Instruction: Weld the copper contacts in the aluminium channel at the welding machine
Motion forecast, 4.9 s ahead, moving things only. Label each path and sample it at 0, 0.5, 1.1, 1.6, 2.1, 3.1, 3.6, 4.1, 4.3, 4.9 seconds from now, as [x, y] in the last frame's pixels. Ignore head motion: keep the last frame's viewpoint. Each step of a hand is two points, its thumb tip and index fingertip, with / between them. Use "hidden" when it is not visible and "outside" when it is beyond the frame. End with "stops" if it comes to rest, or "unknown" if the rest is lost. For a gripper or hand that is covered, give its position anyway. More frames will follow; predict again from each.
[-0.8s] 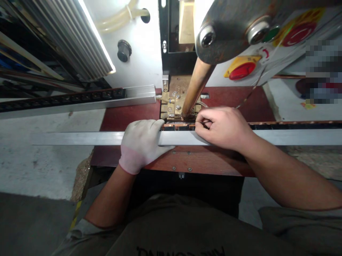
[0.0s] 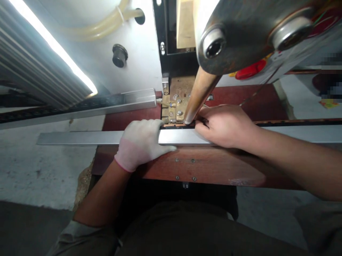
thin copper brazing rod: [246, 101] [250, 102] [249, 103] [252, 107] hidden hidden hidden hidden hidden [255, 102]
left hand: [178, 149]/[161, 128] [178, 148]/[162, 129] [166, 148]/[158, 127] [160, 146]/[151, 127] [160, 148]/[151, 128] [162, 148]/[151, 130] [162, 146]/[150, 132] [165, 148]/[152, 133] [178, 148]/[161, 134] [178, 149]/[163, 130]
right hand: [195, 121]/[196, 124] [197, 122]/[200, 127] [196, 122]/[201, 127] [197, 122]/[199, 126] [195, 123]/[201, 128] [195, 122]/[192, 125] [196, 124]/[192, 126] [205, 116]/[207, 123] [197, 122]/[198, 128] [200, 125]/[199, 127]

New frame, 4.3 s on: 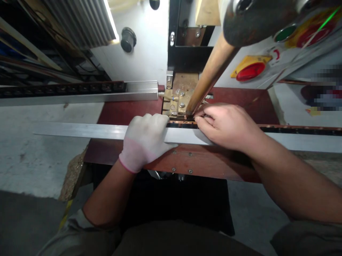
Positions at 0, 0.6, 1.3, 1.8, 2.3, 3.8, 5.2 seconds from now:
left hand: [177, 141]/[161, 128] [176, 143]/[163, 124] [163, 138]/[154, 120] [163, 140]/[158, 118] [177, 143]/[168, 124] [182, 142]/[167, 118] [176, 144]/[162, 121]

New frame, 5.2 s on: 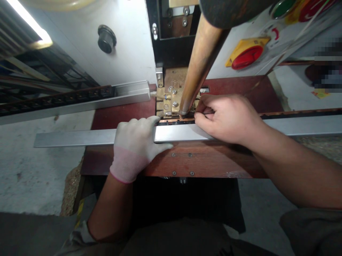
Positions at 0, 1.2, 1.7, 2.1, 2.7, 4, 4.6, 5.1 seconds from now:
long aluminium channel with copper contacts: [185, 132] [187, 135] [189, 134] [189, 135] [188, 135] [188, 135] [190, 129] [191, 128]
thin copper brazing rod: [251, 92] [251, 91] [253, 93] [254, 87] [253, 86] [252, 90] [250, 86] [247, 87]
left hand: [173, 145]/[156, 121] [186, 138]/[167, 129] [190, 139]/[171, 129] [189, 142]/[171, 127] [187, 144]/[171, 127] [188, 143]/[171, 128] [187, 142]/[169, 124] [187, 141]/[170, 124]
right hand: [197, 114]/[195, 117] [193, 121]/[192, 125] [196, 119]/[195, 123] [195, 120]/[195, 125] [195, 120]/[195, 124] [193, 122]/[192, 126] [194, 114]/[191, 118] [193, 114]/[189, 115]

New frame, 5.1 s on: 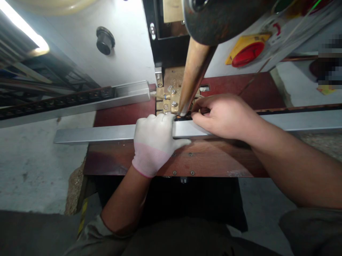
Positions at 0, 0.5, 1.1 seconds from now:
long aluminium channel with copper contacts: [191, 127] [192, 127] [204, 142]
thin copper brazing rod: [247, 85] [246, 87] [283, 74]
left hand: [187, 141]/[170, 124] [187, 140]/[170, 124] [188, 149]/[172, 129]
right hand: [192, 114]/[189, 114] [193, 114]/[190, 115] [217, 101]/[213, 94]

